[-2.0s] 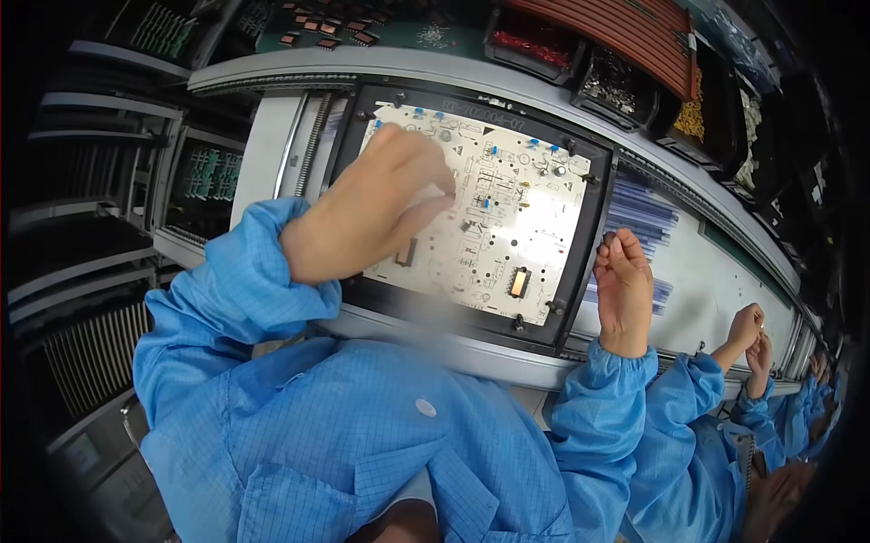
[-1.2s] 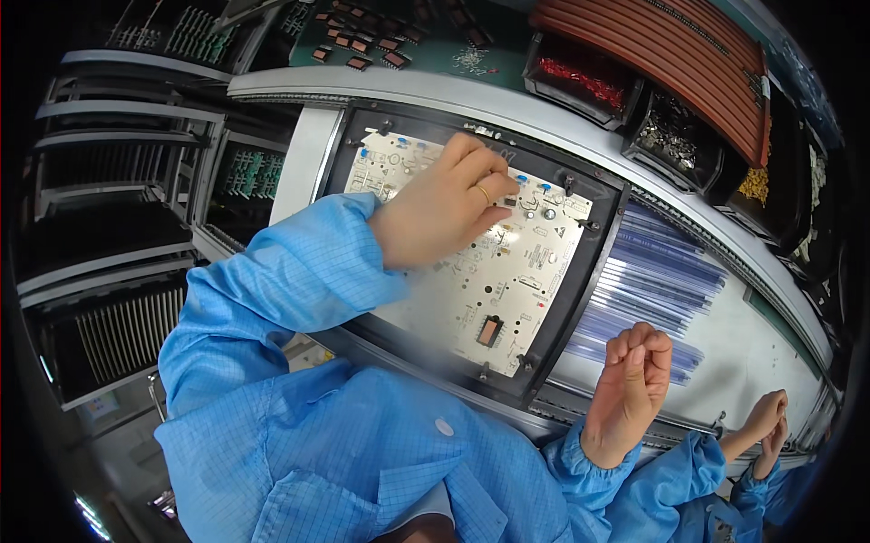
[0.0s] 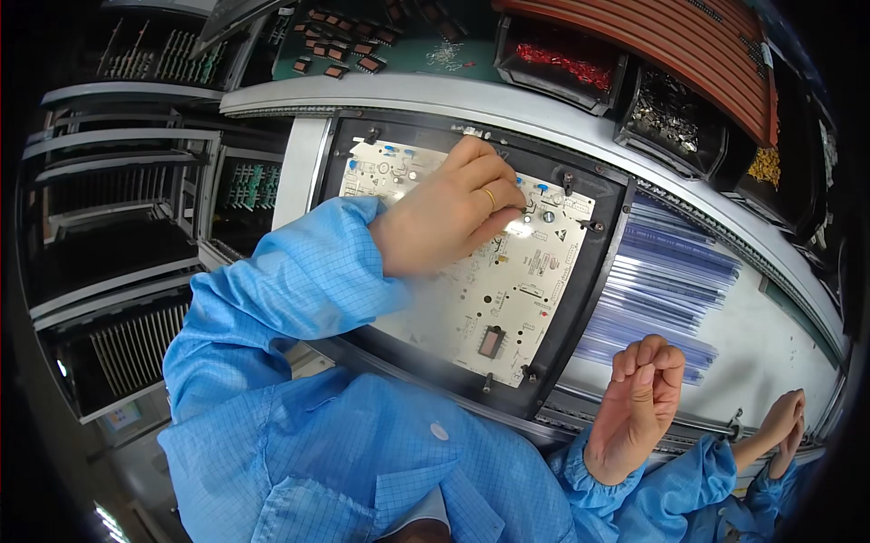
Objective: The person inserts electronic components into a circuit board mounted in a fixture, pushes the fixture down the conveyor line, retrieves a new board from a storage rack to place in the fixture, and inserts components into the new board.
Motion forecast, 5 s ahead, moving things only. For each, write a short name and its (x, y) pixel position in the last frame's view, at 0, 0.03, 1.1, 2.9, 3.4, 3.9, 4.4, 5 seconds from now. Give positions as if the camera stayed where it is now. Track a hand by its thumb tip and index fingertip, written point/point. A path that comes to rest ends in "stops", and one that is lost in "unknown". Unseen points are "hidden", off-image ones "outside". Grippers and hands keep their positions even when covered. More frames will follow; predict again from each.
small black capacitor: hidden hidden hidden hidden hidden (415, 307) (398, 331) (397, 198)
small black capacitor: (525, 212) (524, 211) hidden hidden (515, 231) stops
left hand: (510, 217)/(518, 202) (510, 217)/(519, 201) (517, 217)/(525, 207) (512, 211)/(521, 205) (452, 293)/(453, 268) (396, 299)/(422, 313) (380, 331)/(400, 315) (391, 219)/(397, 201)
right hand: (646, 366)/(656, 362) (645, 365)/(655, 361) (695, 167)/(684, 126) (664, 323)/(666, 298) (520, 338)/(515, 316) (427, 317)/(425, 294) (409, 336)/(406, 327) (451, 346)/(446, 327)

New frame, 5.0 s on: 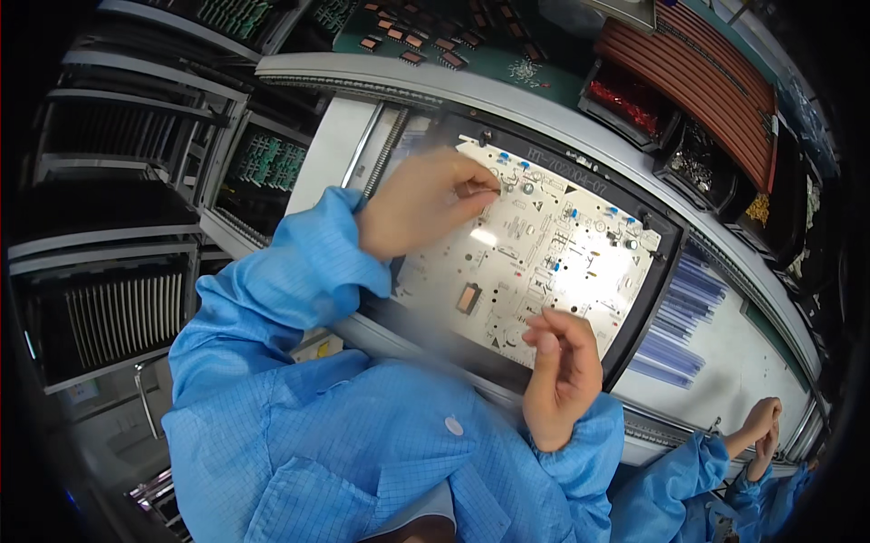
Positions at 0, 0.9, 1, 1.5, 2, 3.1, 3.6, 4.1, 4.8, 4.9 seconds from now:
black board fixture: (519, 258) (519, 258) (519, 258) (519, 258) (519, 258) (430, 297) (444, 334) stops
white circuit board: (522, 257) (522, 257) (522, 257) (522, 257) (522, 257) (432, 295) (443, 332) stops
black board fixture: hidden hidden hidden hidden hidden (179, 422) (179, 422) (236, 330) (174, 343) (170, 319)
left hand: (487, 211)/(495, 195) (493, 196)/(505, 180) (491, 200)/(505, 184) (488, 202)/(503, 190) (487, 203)/(507, 195) (462, 169)/(467, 114) (347, 253)/(352, 234) (233, 363)/(235, 367) (192, 410)/(184, 400) (183, 399)/(177, 381)
right hand: (541, 336)/(544, 318) (564, 355)/(559, 341) (564, 355)/(560, 342) unknown

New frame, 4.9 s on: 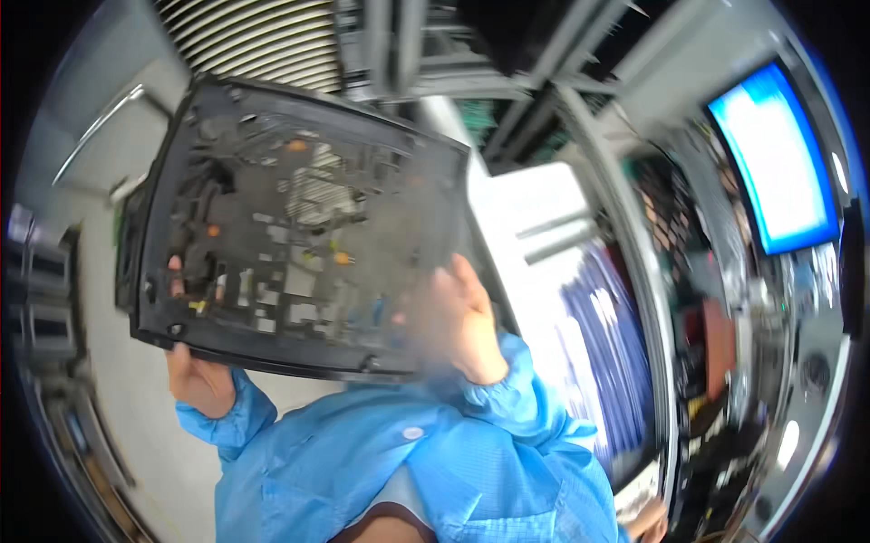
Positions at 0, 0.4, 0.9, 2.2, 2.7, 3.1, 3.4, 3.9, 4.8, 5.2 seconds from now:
black board fixture: (296, 231) (664, 310) (623, 298) (613, 295) stops
white circuit board: hidden hidden hidden hidden hidden outside outside (533, 187) (611, 297) (603, 300)
left hand: (166, 340)/(162, 284) (536, 257)/(516, 242) (641, 227)/(650, 229) unknown
right hand: (443, 276)/(433, 253) (617, 392)/(615, 384) (617, 392)/(626, 389) (598, 394)/(614, 388) (579, 368)/(594, 353) (654, 367)/(671, 348) (546, 168)/(524, 122) (644, 257)/(631, 209) (654, 344)/(661, 324) (654, 357)/(667, 339)

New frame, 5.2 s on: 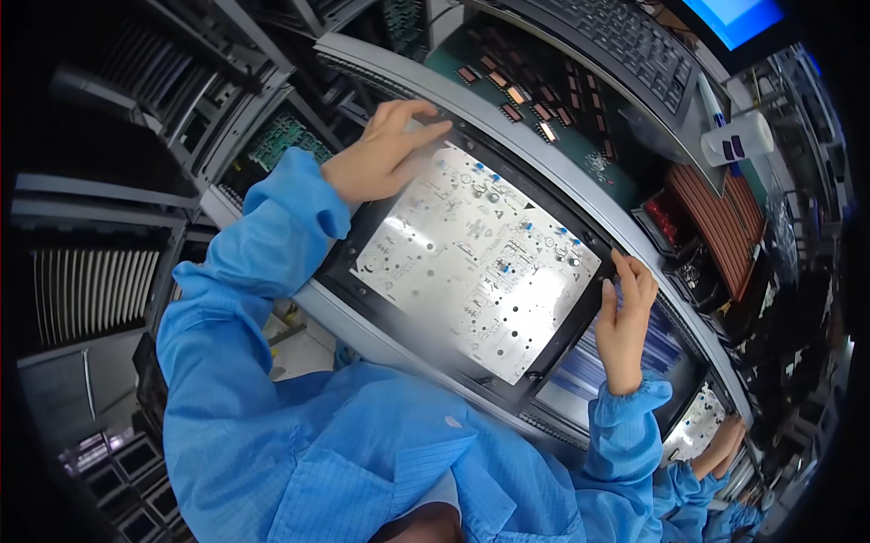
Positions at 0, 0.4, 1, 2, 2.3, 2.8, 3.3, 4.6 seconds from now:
left hand: (423, 161)/(450, 128) (458, 153)/(464, 132) (432, 161)/(435, 139) (356, 266)/(372, 253) (354, 262)/(362, 252) (364, 279)/(385, 275) (504, 119)/(500, 88) (380, 277)/(398, 264)
right hand: (610, 284)/(617, 251) (591, 251)/(593, 233) (605, 296)/(600, 285) (538, 378)/(552, 373) (522, 370)/(533, 360) (514, 377)/(527, 360) (571, 285)/(573, 273) (554, 367)/(581, 349)

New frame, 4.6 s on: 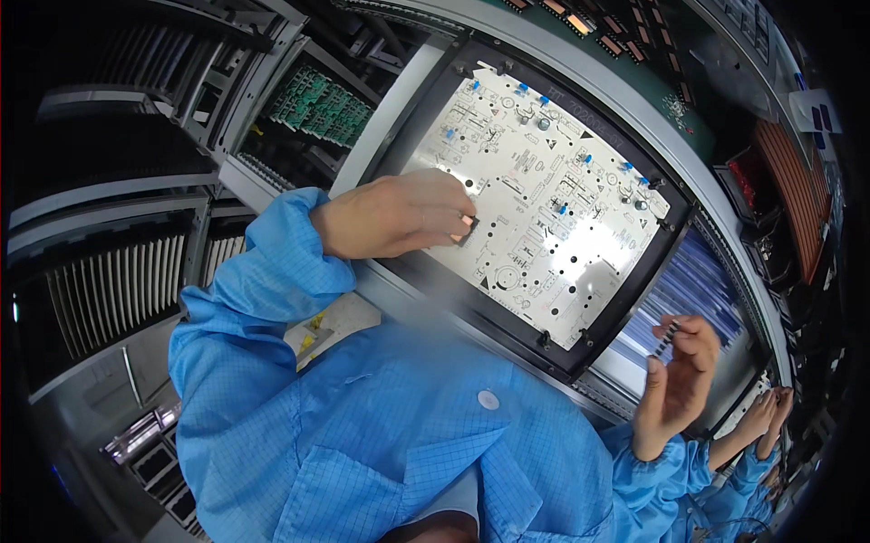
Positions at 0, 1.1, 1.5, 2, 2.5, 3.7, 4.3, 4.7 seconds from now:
black and copper transformer: (666, 339) (574, 298) stops
tiny wire-lead component: hidden hidden hidden hidden hidden hidden (597, 273) (548, 282)
left hand: (441, 245)/(463, 229) (419, 178)/(441, 153) (635, 83)/(645, 82) (648, 87)/(661, 87) (645, 79)/(648, 77) (611, 98)/(603, 94) (480, 211)/(484, 203) (529, 284)/(538, 275)
right hand: (644, 354)/(674, 336) (630, 284)/(634, 268) (683, 136)/(682, 121) (678, 119)/(677, 107) (678, 114)/(676, 103) (677, 108)/(683, 106) (598, 274)/(600, 269) (555, 295)/(559, 289)

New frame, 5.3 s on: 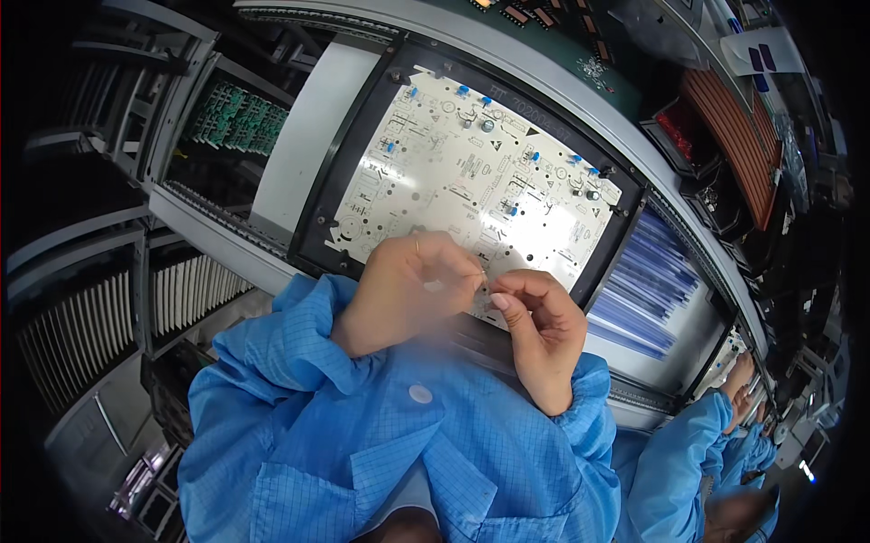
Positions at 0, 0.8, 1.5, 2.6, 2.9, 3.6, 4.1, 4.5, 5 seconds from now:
tiny wire-lead component: (488, 289) (561, 276) (600, 241) (594, 253) (594, 255) (594, 254) (592, 256) (598, 258) hidden
left hand: (466, 291)/(474, 278) (391, 250)/(393, 242) (325, 221)/(324, 216) (319, 244)/(317, 240) (314, 245)/(313, 238) (307, 230)/(304, 233) (305, 231)/(302, 233) (304, 227)/(302, 229) (377, 274)/(380, 266)
right hand: (493, 298)/(499, 285) (556, 282)/(560, 281) (600, 247)/(602, 253) (596, 256)/(591, 267) (598, 261)/(594, 270) (592, 274)/(595, 255) (591, 274)/(596, 257) (602, 292)/(595, 261) (625, 303)/(637, 289)

